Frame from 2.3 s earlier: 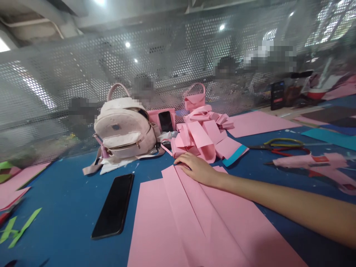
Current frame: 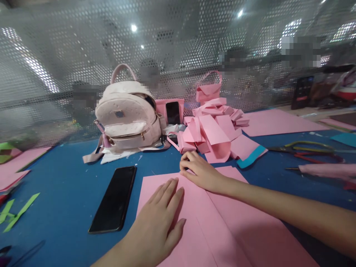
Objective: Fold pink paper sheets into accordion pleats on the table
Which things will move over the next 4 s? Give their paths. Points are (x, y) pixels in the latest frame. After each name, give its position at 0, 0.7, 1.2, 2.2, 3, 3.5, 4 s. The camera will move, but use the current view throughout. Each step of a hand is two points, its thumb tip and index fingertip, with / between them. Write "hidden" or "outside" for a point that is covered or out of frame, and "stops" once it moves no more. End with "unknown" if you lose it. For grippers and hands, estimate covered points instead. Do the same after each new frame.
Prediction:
folded pink paper sheet: (199, 221) (201, 222) (202, 222) (208, 222) (198, 221) (195, 221) (211, 224)
left hand: (181, 218)/(184, 190) (180, 218)/(190, 192) (180, 221)/(196, 200) (180, 231)/(202, 210) (175, 210)/(190, 190) (170, 199)/(174, 180) (198, 247)/(214, 216)
right hand: (181, 170)/(183, 175) (183, 171)/(183, 174) (183, 171)/(183, 174) (192, 175)/(193, 175) (190, 184)/(182, 175) outside/(252, 264) unknown

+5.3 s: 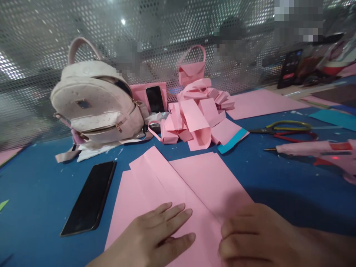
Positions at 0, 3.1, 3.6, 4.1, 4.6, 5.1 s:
folded pink paper sheet: (178, 200) hidden (182, 214) (179, 216) (176, 217) (174, 218)

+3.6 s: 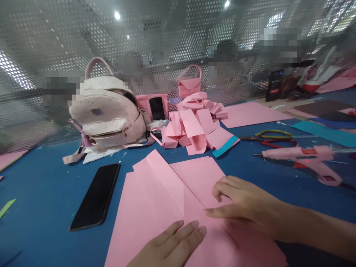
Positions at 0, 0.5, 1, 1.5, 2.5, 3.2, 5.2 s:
folded pink paper sheet: (181, 204) (179, 205) (176, 205) (175, 206) (172, 207) (173, 207) (166, 205)
left hand: outside/(202, 230) outside/(205, 237) outside/(200, 231) outside/(199, 235) outside/(196, 235) outside/(195, 232) outside/(192, 235)
right hand: (222, 222)/(205, 214) (198, 202)/(186, 196) (182, 190)/(171, 187) (190, 202)/(176, 191) (171, 175)/(161, 169) (163, 166)/(154, 162) (121, 187)/(117, 166)

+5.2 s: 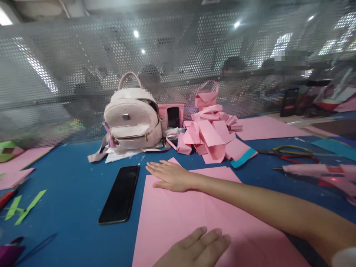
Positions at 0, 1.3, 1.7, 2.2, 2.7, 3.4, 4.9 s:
folded pink paper sheet: (197, 208) (205, 211) (199, 226) (163, 219) (206, 229) (198, 214) (196, 210)
left hand: outside/(227, 238) outside/(228, 257) (186, 214)/(190, 227) (130, 238)/(138, 205) (174, 219)/(174, 203) (169, 216)/(176, 212) (176, 212)/(183, 207)
right hand: (151, 187)/(145, 168) (178, 167)/(167, 157) (177, 166)/(168, 153) (199, 168)/(194, 163) (231, 177)/(226, 179) (212, 203)/(213, 198) (211, 205)/(199, 211)

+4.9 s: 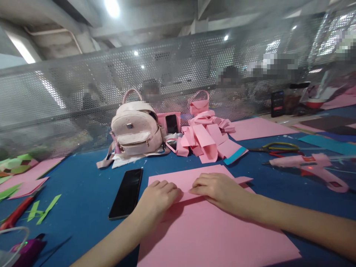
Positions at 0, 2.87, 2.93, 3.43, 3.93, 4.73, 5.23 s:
folded pink paper sheet: (189, 196) (185, 197) (189, 200) (196, 196) (205, 193) (186, 184) (176, 188)
right hand: (201, 190)/(192, 196) (155, 215)/(144, 196) (154, 217)/(143, 196) (197, 214)/(185, 184) (228, 196)/(217, 171) (198, 179)/(196, 185) (190, 172)/(187, 175)

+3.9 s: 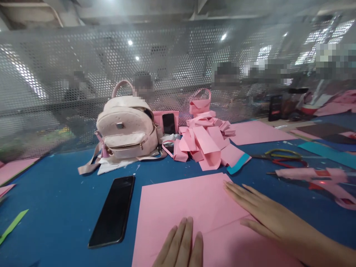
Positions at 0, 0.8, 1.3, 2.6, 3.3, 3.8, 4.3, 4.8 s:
folded pink paper sheet: (214, 219) (194, 213) (183, 227) (181, 234) (187, 204) (190, 206) (189, 205) (194, 210)
left hand: (200, 251)/(199, 230) (165, 221)/(181, 220) (168, 220)/(174, 231) (182, 227)/(171, 237) (183, 207)/(174, 226) (186, 210)/(174, 230) (186, 208)/(175, 226) (190, 214)/(177, 231)
right hand: (240, 220)/(227, 188) (211, 209)/(206, 214) (202, 203)/(198, 206) (180, 234)/(185, 236) (189, 200)/(210, 227) (192, 198)/(210, 213) (195, 186)/(214, 201) (203, 179)/(218, 195)

